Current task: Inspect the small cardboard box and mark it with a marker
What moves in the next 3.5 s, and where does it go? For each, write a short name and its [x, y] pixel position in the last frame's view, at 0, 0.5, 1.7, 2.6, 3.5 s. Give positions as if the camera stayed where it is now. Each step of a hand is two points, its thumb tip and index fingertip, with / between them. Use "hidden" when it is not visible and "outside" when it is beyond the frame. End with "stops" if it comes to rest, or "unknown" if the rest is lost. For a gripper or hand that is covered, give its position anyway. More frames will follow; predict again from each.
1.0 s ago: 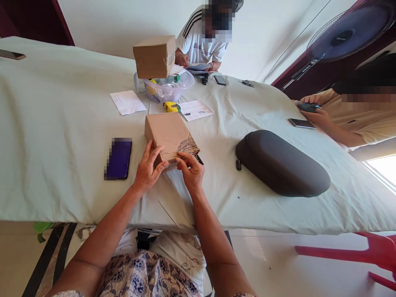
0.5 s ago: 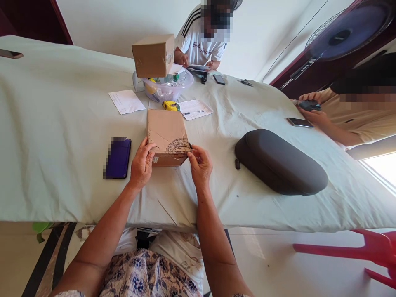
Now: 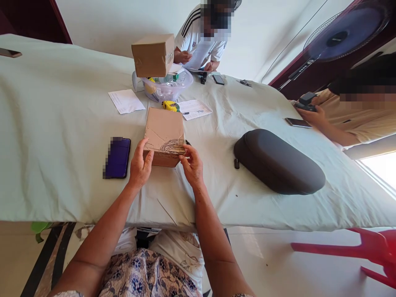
black marker: [197, 155] [197, 155] [191, 152] [195, 175] [198, 171]
right hand: [180, 156]/[181, 146] [177, 155]/[180, 147] [191, 155]/[187, 149] [179, 164]/[177, 161] [183, 162]/[181, 158]

